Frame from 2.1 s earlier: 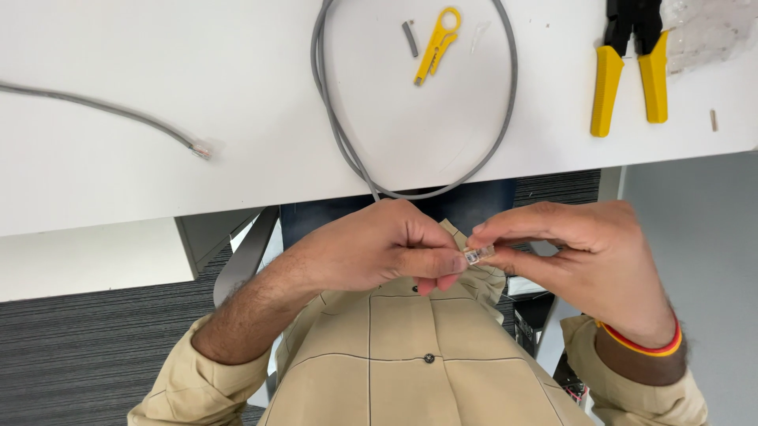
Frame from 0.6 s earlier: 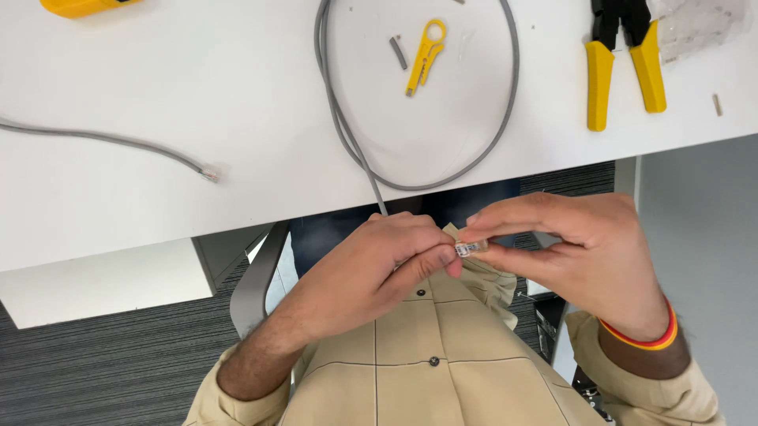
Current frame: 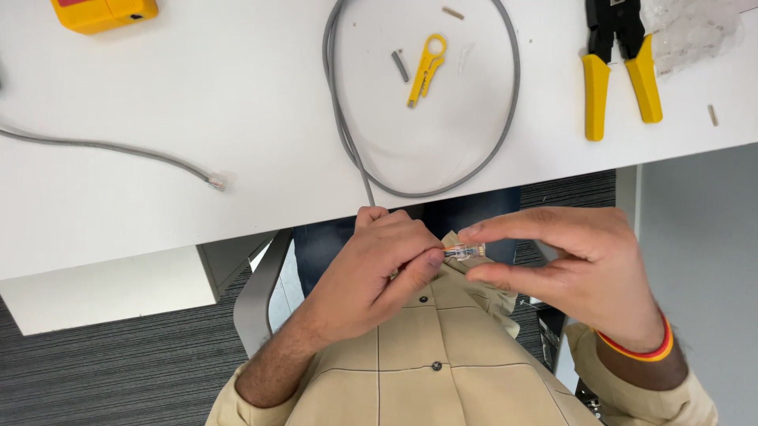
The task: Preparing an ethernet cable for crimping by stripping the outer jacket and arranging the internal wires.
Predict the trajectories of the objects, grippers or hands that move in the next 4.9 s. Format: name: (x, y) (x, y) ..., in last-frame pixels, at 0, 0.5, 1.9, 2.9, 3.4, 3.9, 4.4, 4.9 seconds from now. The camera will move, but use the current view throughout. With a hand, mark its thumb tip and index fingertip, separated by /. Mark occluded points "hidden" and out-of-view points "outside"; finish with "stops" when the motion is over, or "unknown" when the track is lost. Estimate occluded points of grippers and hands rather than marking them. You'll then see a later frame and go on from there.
coiled grey ethernet cable: (516, 83) (522, 81) (549, 98) (562, 97) (567, 93) (568, 100) (574, 102) (500, 39)
clear RJ45 connector: (469, 251) (461, 256) (464, 255) (467, 238) (479, 212) (480, 216) (477, 194) (469, 201)
left hand: (440, 261)/(438, 269) (451, 261)/(444, 269) (453, 262)/(442, 270) (457, 251)/(441, 265) (458, 233)/(456, 242) (466, 235)/(464, 244) (461, 222)/(467, 213) (434, 230)/(451, 198)
right hand: (475, 274)/(478, 229) (467, 268)/(472, 244) (479, 260)/(478, 241) (487, 239)/(477, 221) (499, 214)/(488, 192) (499, 215)/(486, 194) (470, 226)/(453, 202) (461, 221)/(449, 217)

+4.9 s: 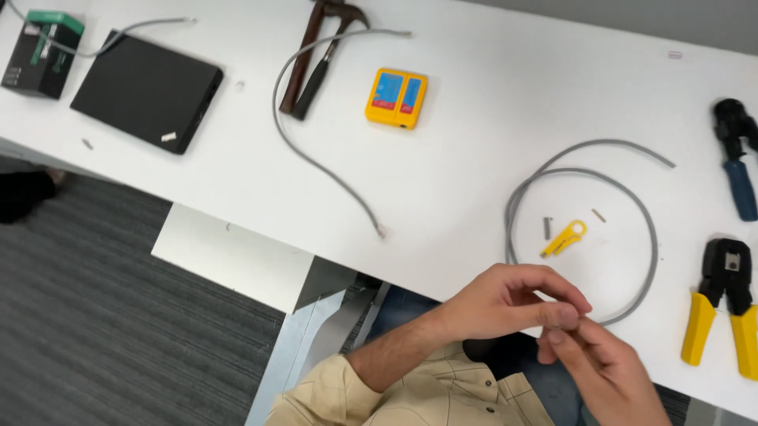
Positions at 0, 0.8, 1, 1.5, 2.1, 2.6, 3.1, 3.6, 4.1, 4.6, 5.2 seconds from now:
coiled grey ethernet cable: (649, 225) (690, 240) (700, 251) (719, 267) (732, 285) (746, 289) (738, 295) (732, 285) (722, 281) (734, 285) (726, 292)
clear RJ45 connector: (583, 317) (573, 319) (574, 309) (568, 316) (579, 315) (591, 320) (583, 320) (574, 308) (576, 303) (578, 306) (582, 309)
left hand: (562, 312)/(580, 300) (562, 315)/(577, 306) (563, 305)/(578, 298) (565, 316)/(578, 311) (573, 317)/(590, 306) (585, 319)/(604, 309) (582, 318)/(596, 313) (567, 307)/(579, 298) (571, 300)/(579, 287) (575, 305)/(583, 291) (580, 312)/(594, 298)
right hand: (560, 338)/(547, 332) (579, 335)/(564, 324) (588, 330)/(569, 317) (583, 342)/(570, 328) (587, 341)/(583, 329) (594, 343)/(588, 338) (597, 342)/(586, 331) (586, 327)/(577, 315) (582, 324)/(573, 314) (589, 331)/(588, 321) (597, 330)/(585, 309)

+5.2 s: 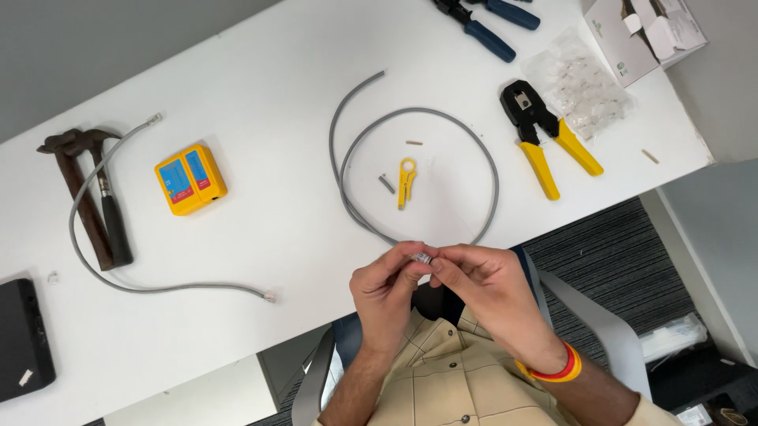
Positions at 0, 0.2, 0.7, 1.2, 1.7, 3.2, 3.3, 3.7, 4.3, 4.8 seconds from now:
coiled grey ethernet cable: (494, 169) (490, 173) (477, 173) (461, 172) (375, 156) (342, 128) (342, 129) (343, 135) (345, 126) (332, 124)
clear RJ45 connector: (420, 258) (430, 243) (487, 199) (495, 192) (420, 160) (386, 129) (388, 129) (391, 132) (377, 110) (377, 110)
small yellow wire stripper: (405, 183) (405, 183) (405, 183) (405, 183) (405, 183) (405, 183) (405, 183) (405, 183) (405, 183) (380, 200)
short grey cable jacket piece: (386, 185) (386, 185) (386, 185) (386, 185) (386, 185) (386, 185) (386, 185) (386, 185) (386, 185) (373, 198)
left hand: (421, 261)/(422, 243) (393, 254)/(369, 206) (345, 199)/(316, 179) (316, 202)/(301, 184) (372, 147)/(386, 165) (374, 123)/(381, 142) (375, 123)/(382, 143) (379, 126)/(387, 147) (221, 173)/(202, 168) (227, 165)/(215, 155)
right hand: (439, 268)/(425, 254) (447, 262)/(435, 251) (516, 206)/(510, 181) (478, 232)/(463, 217) (416, 156)/(410, 182) (388, 137)/(390, 164) (388, 136)/(390, 163) (394, 139)/(395, 168) (386, 220)/(379, 211) (374, 213)/(365, 212)

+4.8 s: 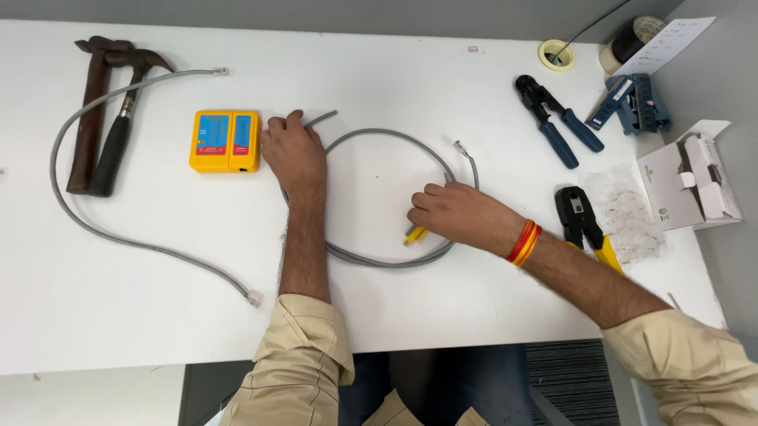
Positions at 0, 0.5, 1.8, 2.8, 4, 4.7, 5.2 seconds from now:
coiled grey ethernet cable: (415, 141) (411, 143) (414, 155) (457, 154) (474, 158) (449, 159) (439, 160)
small yellow wire stripper: (417, 233) (417, 215) (450, 134) (430, 149) (433, 152) (458, 146) (450, 151)
short grey cable jacket piece: (411, 228) (457, 119) (462, 142) stops
left hand: (303, 129)/(298, 115) (311, 121)/(308, 118) (387, 130)/(398, 129) (423, 141)/(423, 131) (423, 147)/(424, 123) (415, 139)/(428, 139) (422, 142)/(432, 151)
right hand: (433, 224)/(425, 219) (465, 122)/(469, 114) (465, 146)/(452, 161) (448, 157)/(436, 180) (434, 171)/(447, 185) (457, 166)/(467, 175) (451, 169)/(458, 179)

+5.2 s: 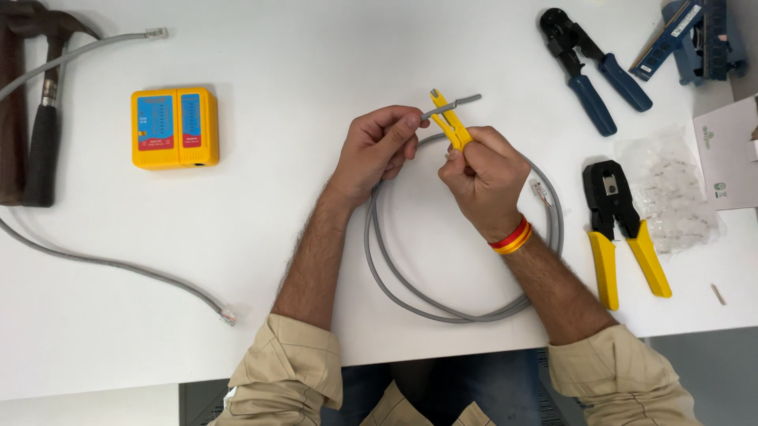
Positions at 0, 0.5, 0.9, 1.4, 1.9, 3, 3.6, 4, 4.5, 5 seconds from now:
coiled grey ethernet cable: (436, 137) (435, 139) (434, 141) (434, 142) (435, 140) (421, 149) (418, 150) (410, 154) (411, 146) (441, 129)
small yellow wire stripper: (450, 121) (447, 122) (445, 123) (443, 125) (443, 126) (429, 127) (425, 129) (422, 126) (420, 122) (416, 129)
left hand: (412, 116)/(427, 125) (413, 118)/(425, 129) (412, 118)/(426, 130) (415, 124)/(423, 138) (413, 123)/(422, 137) (404, 129)/(416, 137) (403, 131)/(414, 136) (401, 131)/(410, 127) (403, 129)/(404, 117) (400, 122)/(401, 111)
right hand: (452, 149)/(461, 161) (453, 149)/(454, 163) (453, 148)/(453, 161) (449, 151)/(448, 162) (445, 153)/(455, 167) (434, 153)/(434, 166) (432, 155)/(428, 165) (429, 150)/(424, 161) (426, 147)/(426, 166) (434, 161)/(412, 165)

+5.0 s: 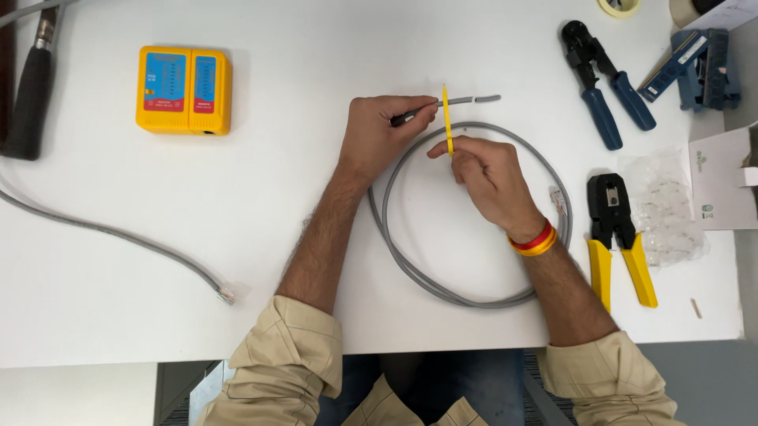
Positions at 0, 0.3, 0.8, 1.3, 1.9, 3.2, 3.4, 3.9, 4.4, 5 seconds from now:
coiled grey ethernet cable: (471, 124) (479, 124) (501, 133) (494, 129) (502, 133) (518, 145) (509, 146) (514, 146) (507, 144) (515, 149)
small yellow wire stripper: (448, 120) (455, 132) (468, 99) (473, 115) (480, 92) (492, 109) (490, 108) (489, 107) (482, 114) (488, 98)
left hand: (432, 111)/(434, 101) (440, 120)/(444, 112) (447, 124)/(453, 116) (452, 123)/(460, 115) (453, 121)/(461, 112) (470, 133)/(477, 121) (466, 128)/(471, 118) (468, 126)/(473, 118) (467, 125)/(472, 115) (463, 124)/(469, 113)
right hand: (461, 154)/(437, 155) (478, 172)/(436, 153) (497, 96)/(449, 78) (506, 130)/(455, 107) (524, 98)/(477, 67) (535, 104)/(486, 71) (521, 112)/(476, 88) (527, 96)/(482, 75) (516, 129)/(470, 103) (519, 95)/(483, 62)

